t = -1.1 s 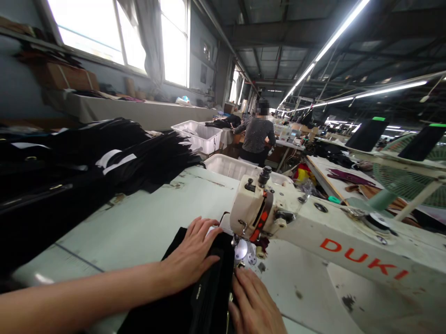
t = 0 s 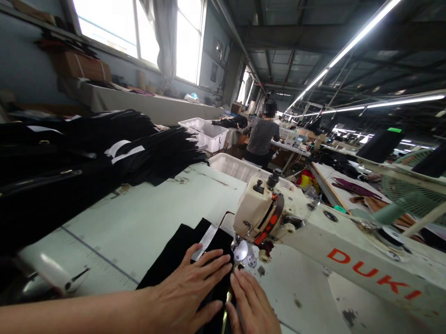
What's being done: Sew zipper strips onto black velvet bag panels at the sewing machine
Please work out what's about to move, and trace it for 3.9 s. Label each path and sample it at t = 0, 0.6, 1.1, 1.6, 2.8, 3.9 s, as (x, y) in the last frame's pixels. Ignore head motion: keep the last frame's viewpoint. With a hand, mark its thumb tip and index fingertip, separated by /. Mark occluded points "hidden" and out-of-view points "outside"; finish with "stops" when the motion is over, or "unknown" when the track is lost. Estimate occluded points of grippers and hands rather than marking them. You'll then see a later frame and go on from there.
black velvet panel with leather tab and gold ring: (192, 278) (200, 261) (202, 260) (201, 259) (189, 267) (181, 272)
black zipper strip with gold teeth: (226, 304) (231, 287) (231, 286) (232, 283) (226, 302) (223, 317)
left hand: (218, 305)/(237, 268) (217, 288)/(238, 258) (218, 286)/(239, 256) (222, 283)/(239, 253) (196, 277)/(192, 291) (188, 301)/(211, 294)
right hand: (231, 300)/(230, 276) (233, 280)/(233, 263) (235, 279)/(234, 263) (236, 278)/(236, 256) outside outside

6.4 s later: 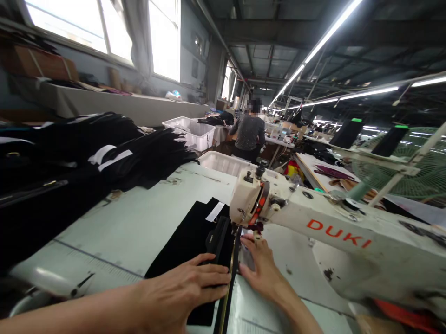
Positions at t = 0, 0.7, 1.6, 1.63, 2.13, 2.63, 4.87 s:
black velvet panel with leather tab and gold ring: (194, 253) (195, 255) (192, 248) (192, 246) (201, 226) (205, 216) hidden
black zipper strip with gold teeth: (230, 278) (230, 285) (229, 271) (229, 269) (228, 252) (234, 240) hidden
left hand: outside/(237, 296) outside/(238, 305) outside/(230, 295) outside/(230, 292) (217, 305)/(235, 259) (220, 287)/(237, 251) (102, 129)/(96, 124)

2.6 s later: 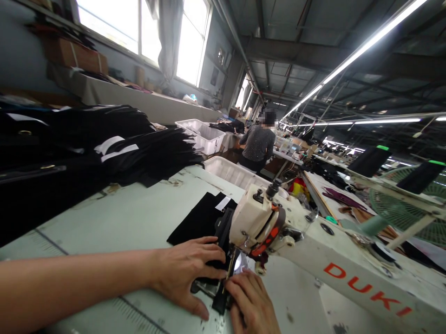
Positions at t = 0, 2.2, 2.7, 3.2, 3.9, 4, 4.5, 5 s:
black velvet panel with leather tab and gold ring: (203, 229) hidden hidden outside (266, 330) (265, 326) outside outside
black zipper strip with gold teeth: (231, 265) hidden hidden (205, 323) (222, 308) (221, 305) (218, 314) outside
black velvet panel with notched corners: hidden (86, 123) (102, 185) (131, 306) (168, 308) (167, 305) (157, 315) (149, 328)
left hand: (206, 327)/(233, 281) (115, 120)/(111, 115) unknown

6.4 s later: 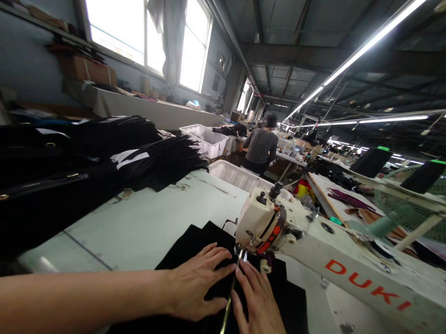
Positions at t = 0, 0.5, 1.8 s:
left hand: (224, 311)/(240, 269) (216, 322)/(237, 276) (209, 324)/(237, 278)
right hand: (235, 290)/(233, 269) (238, 296)/(234, 281) (237, 298)/(234, 281)

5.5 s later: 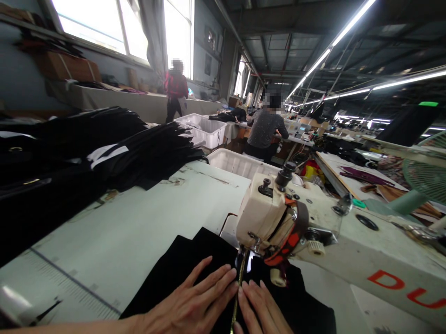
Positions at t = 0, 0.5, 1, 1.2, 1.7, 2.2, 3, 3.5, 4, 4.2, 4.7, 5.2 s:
black velvet panel with leather tab and gold ring: (289, 306) (287, 308) (289, 310) (290, 305) (289, 300) (288, 300) outside outside outside outside outside outside
black zipper strip with gold teeth: (237, 299) (236, 300) (235, 304) (237, 300) (238, 296) (237, 300) outside outside outside outside (234, 333) (233, 328)
black velvet panel with notched corners: (187, 288) (187, 289) (187, 293) (191, 286) (193, 280) (191, 284) (171, 319) outside (168, 326) (168, 318) stops
left hand: (210, 320)/(243, 292) (210, 318)/(243, 291) outside/(242, 286) outside/(244, 272) (230, 329)/(247, 266) (233, 327)/(246, 263) outside outside outside outside outside outside
right hand: (244, 313)/(237, 292) (244, 316)/(238, 294) (245, 310)/(238, 287) (247, 296)/(240, 273) (249, 291)/(243, 269) (249, 294)/(244, 268) outside outside outside outside outside outside

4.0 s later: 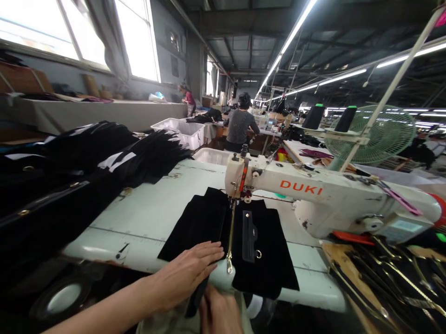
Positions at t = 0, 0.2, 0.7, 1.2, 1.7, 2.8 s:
black velvet panel with leather tab and gold ring: (265, 246) (263, 242) (260, 243) (260, 243) (259, 243) (257, 225)
black zipper strip with gold teeth: (231, 237) (231, 232) (230, 230) (229, 230) (229, 229) (229, 218)
black velvet panel with notched corners: (197, 230) (196, 229) (196, 232) (195, 233) (195, 233) (200, 213)
left hand: (212, 269)/(227, 258) (213, 267)/(227, 255) (217, 273)/(228, 257) (218, 275)/(229, 257) (217, 278)/(228, 258) (220, 252)/(234, 230)
right hand: (211, 283)/(203, 293) (229, 269)/(234, 255) (236, 265)/(228, 250) (235, 264)/(226, 253) (230, 256)/(226, 254) (234, 235)/(226, 233)

